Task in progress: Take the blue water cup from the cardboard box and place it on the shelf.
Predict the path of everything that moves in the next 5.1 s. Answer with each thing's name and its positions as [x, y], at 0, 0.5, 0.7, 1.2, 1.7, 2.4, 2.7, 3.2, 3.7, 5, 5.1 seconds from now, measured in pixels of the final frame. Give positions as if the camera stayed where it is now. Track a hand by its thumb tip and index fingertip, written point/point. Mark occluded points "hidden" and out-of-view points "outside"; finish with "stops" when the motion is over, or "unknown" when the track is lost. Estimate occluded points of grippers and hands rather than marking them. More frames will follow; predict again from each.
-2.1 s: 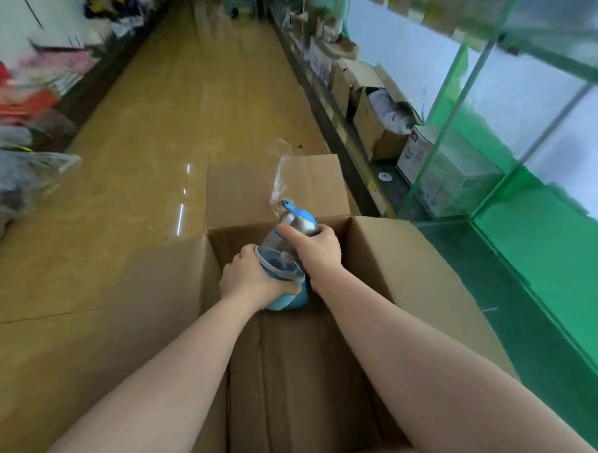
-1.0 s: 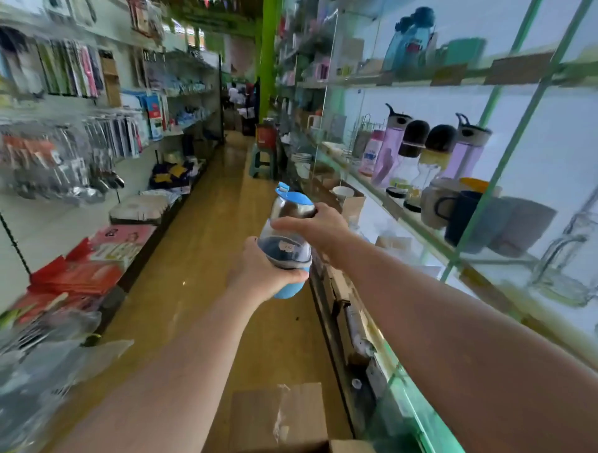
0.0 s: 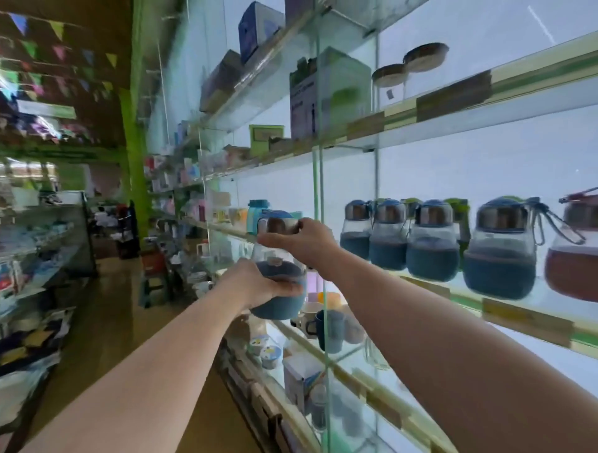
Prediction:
glass water cup with blue sleeve and lid: [278, 266] [437, 228] [514, 233] [595, 266] outside [593, 263] [593, 263] [593, 263] hidden hidden hidden
left hand: [312, 282]/[286, 270] [480, 248]/[433, 235] [563, 252]/[489, 237] outside/[564, 262] outside/[572, 268] outside/[526, 232] [506, 257]/[468, 236] [336, 337]/[312, 316] [264, 419]/[249, 405] outside outside
right hand: [256, 236]/[285, 242] [413, 189]/[438, 195] [490, 188]/[521, 195] [567, 222]/[591, 210] [563, 227]/[594, 211] [545, 206]/[559, 193] [477, 216]/[479, 202] [324, 302]/[325, 293] [262, 397]/[262, 392] outside outside

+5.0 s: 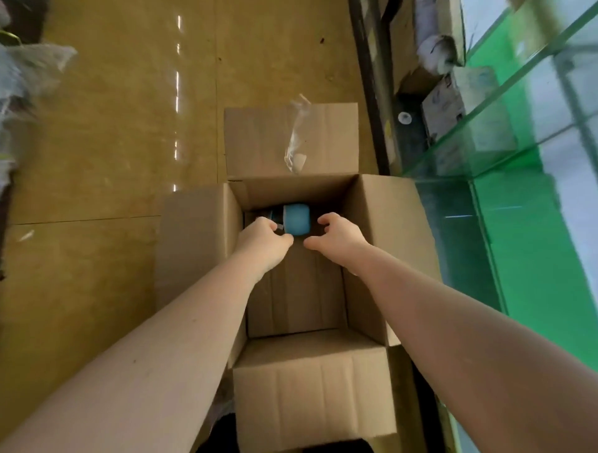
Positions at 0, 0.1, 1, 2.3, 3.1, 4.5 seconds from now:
glass water cup with blue sleeve and lid: [288, 219] [288, 219] [282, 227] [292, 174] hidden hidden
left hand: [290, 231]/[274, 220] [287, 233]/[272, 223] [284, 221]/[268, 227] [315, 161]/[288, 145] unknown
right hand: [305, 239]/[320, 214] [298, 239]/[310, 215] [285, 241]/[294, 212] [276, 195]/[304, 156] unknown

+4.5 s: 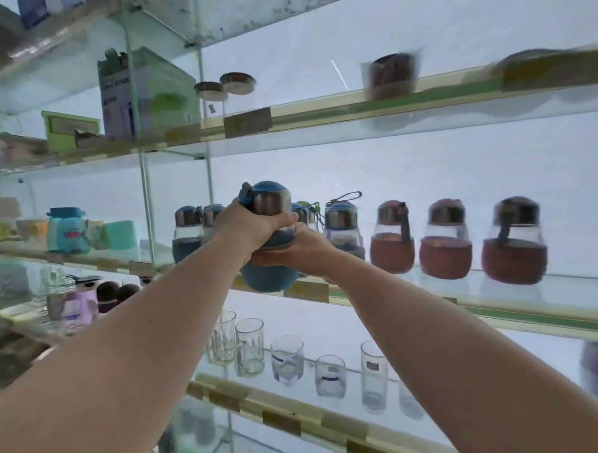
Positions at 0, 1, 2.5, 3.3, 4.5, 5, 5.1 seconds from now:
glass water cup with blue sleeve and lid: [269, 237] [397, 245] [393, 246] stops
left hand: [299, 207]/[259, 206] [427, 224]/[385, 220] [409, 229]/[362, 197] [408, 251]/[368, 219] [499, 231]/[455, 204] [538, 241]/[487, 215] [543, 239]/[488, 213]
right hand: [236, 260]/[262, 239] [377, 260]/[387, 245] [374, 276]/[395, 250] [396, 255]/[415, 242] [489, 234]/[513, 217] [527, 255]/[561, 229] [526, 256]/[561, 229]

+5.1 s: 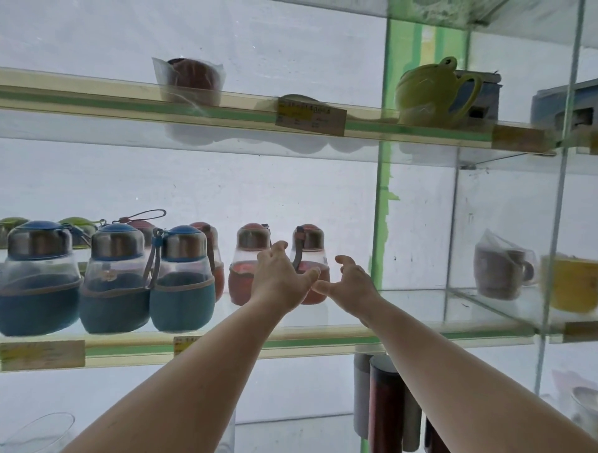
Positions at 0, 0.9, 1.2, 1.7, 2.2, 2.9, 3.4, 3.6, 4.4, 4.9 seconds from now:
glass water cup with pink sleeve and lid: [309, 262] [309, 264] [310, 265] [303, 256] [250, 271] [254, 275] [242, 278] [246, 253] stops
left hand: [318, 265]/[283, 240] [326, 265]/[289, 250] [326, 265]/[296, 253] [320, 256]/[288, 243] [269, 270]/[240, 253] [278, 279]/[241, 260] [198, 269]/[181, 257] [136, 298]/[132, 282] [106, 278]/[100, 258] [68, 269]/[65, 263]
right hand: [309, 280]/[336, 254] [299, 284]/[315, 266] [299, 283]/[315, 266] [287, 280]/[312, 260] [230, 298]/[265, 272] [236, 304]/[243, 281] [220, 264]/[245, 230] [187, 269]/[205, 234] [121, 274]/[140, 245] [58, 254]/[64, 218]

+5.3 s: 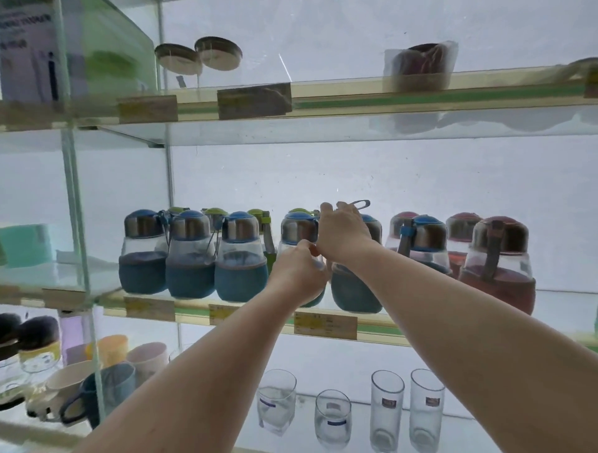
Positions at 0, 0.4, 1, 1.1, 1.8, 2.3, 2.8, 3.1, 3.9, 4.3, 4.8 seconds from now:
left hand: [327, 259]/[317, 248] [321, 261]/[316, 247] [324, 228]/[318, 207] [329, 220]/[315, 196] [332, 223]/[323, 209] [333, 225]/[323, 207] [332, 225]/[322, 206] [331, 226]/[323, 206] [334, 232]/[321, 208] [376, 242]/[366, 208] [376, 276]/[376, 230]
right hand: [323, 235]/[328, 211] [321, 227]/[330, 216] [353, 213]/[346, 204] [362, 205]/[357, 195] [359, 206]/[355, 208] [330, 194]/[327, 189] [346, 199]/[336, 196] [332, 220]/[322, 206] [362, 185]/[361, 191] [456, 209]/[451, 198] [399, 253]/[400, 214]

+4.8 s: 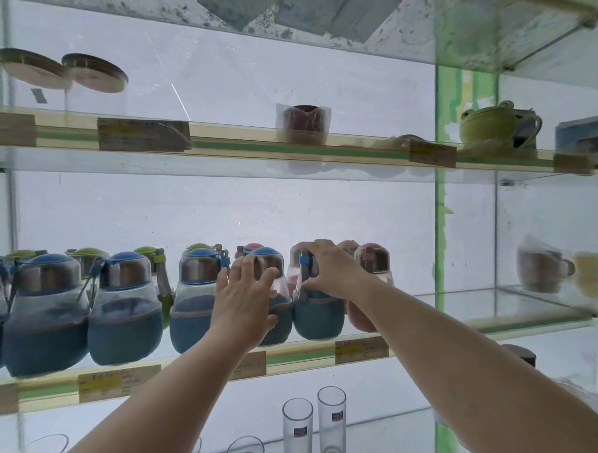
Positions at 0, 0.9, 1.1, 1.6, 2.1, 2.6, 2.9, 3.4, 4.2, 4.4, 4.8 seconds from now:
glass water cup with pink sleeve and lid: [372, 276] [374, 289] stops
left hand: [281, 306]/[278, 262] [269, 310]/[264, 270] [241, 313]/[235, 272] [199, 307]/[187, 257] [141, 330]/[127, 280] [90, 348]/[76, 296] [126, 354]/[125, 307] [110, 325]/[128, 290] [92, 313]/[85, 277] [98, 323]/[88, 281] [180, 319]/[169, 275]
right hand: [300, 281]/[298, 245] [358, 286]/[360, 247] [370, 281]/[362, 246] [217, 294]/[223, 253] [147, 323]/[160, 282] [107, 341]/[120, 295] [127, 342]/[133, 300] [140, 344]/[135, 306] [113, 328]/[121, 283] [118, 332]/[130, 285] [186, 326]/[200, 282]

